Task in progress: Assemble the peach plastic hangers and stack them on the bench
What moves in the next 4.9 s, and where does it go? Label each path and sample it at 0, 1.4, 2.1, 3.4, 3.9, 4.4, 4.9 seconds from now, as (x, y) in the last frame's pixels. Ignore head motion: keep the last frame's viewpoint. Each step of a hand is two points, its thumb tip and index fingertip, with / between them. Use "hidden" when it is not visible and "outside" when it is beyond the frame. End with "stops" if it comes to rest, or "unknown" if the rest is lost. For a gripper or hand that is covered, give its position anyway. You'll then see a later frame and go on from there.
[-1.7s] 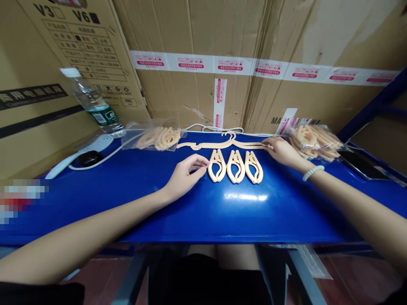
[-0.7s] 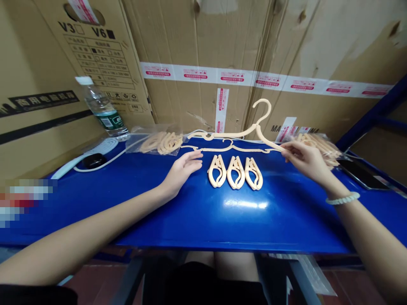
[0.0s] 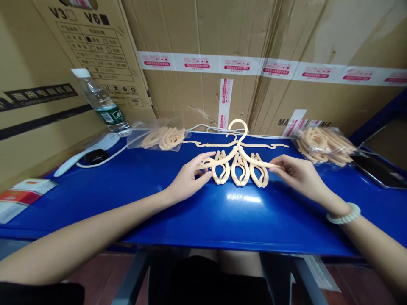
peach folding hanger: (221, 170) (221, 170) (221, 170) (221, 170) (221, 164) (217, 163) (215, 164)
peach folding hanger: (238, 151) (242, 171) (232, 189) (262, 166) (279, 175) (272, 174) (268, 170)
left hand: (213, 171)/(216, 153) (213, 165)/(208, 152) (225, 175)/(218, 174) (225, 195)/(233, 161) (225, 203)/(235, 176) (228, 210)/(233, 183) (227, 208)/(231, 180)
right hand: (270, 169)/(270, 168) (277, 159)/(274, 154) (254, 193)/(242, 185) (271, 170)/(261, 158) (281, 189)/(268, 164) (271, 191)/(263, 160) (266, 185)/(262, 159)

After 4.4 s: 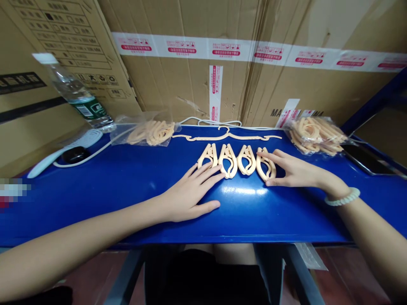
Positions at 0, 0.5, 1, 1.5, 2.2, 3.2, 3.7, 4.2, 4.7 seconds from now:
peach folding hanger: (265, 165) (261, 162) (260, 156) stops
peach folding hanger: (228, 135) (228, 135) (228, 135) (228, 135) (228, 135) (228, 135) (229, 135) (237, 128) (255, 112)
left hand: (220, 204)/(225, 176) (219, 201)/(223, 174) (220, 204)/(227, 174) (220, 202)/(226, 172) (216, 200)/(228, 182) (215, 198)/(226, 193) (199, 158)/(202, 157) (194, 151)/(196, 153) (192, 144)/(193, 142)
right hand: (264, 183)/(256, 151) (259, 177)/(255, 150) (245, 194)/(237, 165) (261, 176)/(255, 157) (262, 165)/(257, 152) (269, 156)/(262, 151) (266, 140)/(258, 136) (270, 131)/(269, 133) (285, 140)/(289, 140)

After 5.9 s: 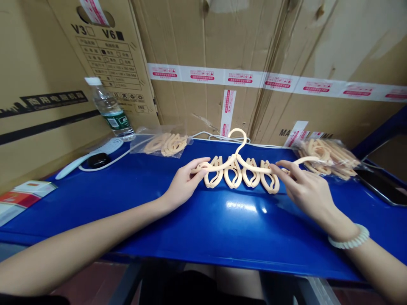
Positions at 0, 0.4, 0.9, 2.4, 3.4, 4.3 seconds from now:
peach folding hanger: (214, 174) (214, 174) (214, 174) (214, 174) (217, 168) (211, 154)
peach folding hanger: (233, 175) (233, 175) (233, 175) (233, 175) (233, 175) (227, 155)
peach folding hanger: (251, 175) (251, 175) (251, 175) (251, 175) (251, 175) (243, 156)
peach folding hanger: (269, 179) (269, 179) (269, 179) (269, 179) (269, 179) (258, 157)
peach folding hanger: (235, 158) (237, 154) (241, 183) (240, 184) (290, 182) (275, 160)
left hand: (208, 169)/(210, 159) (211, 169)/(212, 158) (215, 173)/(212, 160) (229, 201)/(237, 178) (219, 197)/(228, 190) (235, 182)/(235, 162)
right hand: (288, 176)/(269, 165) (280, 174)/(273, 160) (276, 174)/(274, 160) (258, 204)/(244, 185) (293, 182)/(286, 176) (247, 181)/(242, 162)

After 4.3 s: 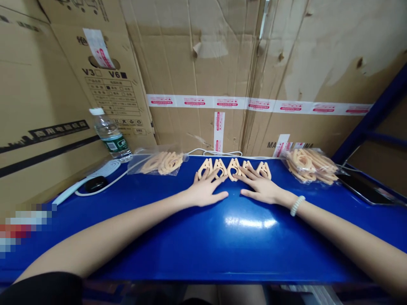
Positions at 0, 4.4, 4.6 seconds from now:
left hand: (228, 195)/(227, 176) (208, 183)/(205, 175) (209, 182)/(205, 177)

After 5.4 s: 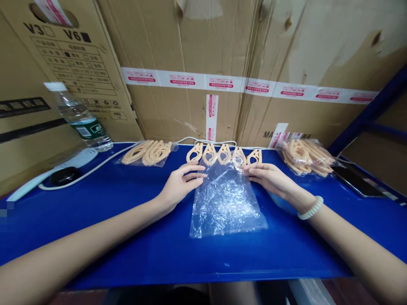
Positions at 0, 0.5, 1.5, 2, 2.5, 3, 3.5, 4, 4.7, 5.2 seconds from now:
peach folding hanger: (239, 158) (239, 158) (239, 158) (239, 158) (239, 158) (239, 158) (239, 158) (239, 158) (264, 179) (233, 227)
peach folding hanger: (254, 158) (254, 158) (263, 168) (283, 200) (239, 201) (237, 191) (234, 177) (234, 182) stops
clear plastic bag: (226, 200) (230, 193) (232, 194) (230, 197) (226, 195) (223, 195) (222, 194) (227, 199) (227, 199) (225, 197)
left hand: (206, 180)/(204, 169) (201, 175)/(200, 164) (231, 285)/(237, 232) (233, 295)/(239, 234) (232, 291)/(238, 235) (233, 291)/(238, 236) (233, 290)/(237, 238) (235, 297)/(235, 239) (234, 295)/(233, 239) (235, 288)/(227, 248)
right hand: (247, 170)/(244, 169) (253, 165)/(251, 165) (276, 174)/(264, 167) (306, 219)/(297, 207) (246, 230)/(238, 226) (239, 208)/(241, 208) (233, 201)/(235, 203) (252, 160)/(231, 151) (284, 180)/(270, 175) (250, 274)/(235, 261)

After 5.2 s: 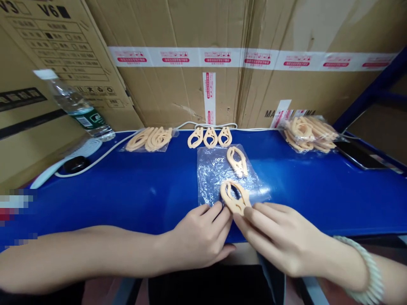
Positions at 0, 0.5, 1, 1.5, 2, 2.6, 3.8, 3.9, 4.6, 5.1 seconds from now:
peach folding hanger: (225, 137) (225, 137) (225, 136) (241, 138) (283, 157) (242, 160) (238, 180) (238, 170) (232, 161) (230, 159)
peach folding hanger: (235, 197) (208, 166) stops
clear plastic bag: (228, 176) (224, 178) (229, 178) (228, 178) (236, 189) (237, 191) (222, 176) (221, 176) (219, 177) (223, 176)
left hand: (238, 246)/(231, 217) (236, 247)/(234, 212) (237, 245)/(232, 213) (236, 239)/(232, 211) (234, 231)/(231, 217) (235, 236)/(230, 221) (238, 246)/(240, 212) (238, 246)/(240, 213) (238, 246)/(239, 214) (237, 236)/(238, 210)
right hand: (251, 232)/(238, 224) (209, 180)/(208, 180) (232, 136)/(217, 130) (251, 140)/(245, 140) (299, 164)/(289, 150) (255, 155)/(257, 155) (249, 207)/(238, 202) (243, 194)/(238, 193) (233, 170)/(231, 167) (220, 135)/(208, 133)

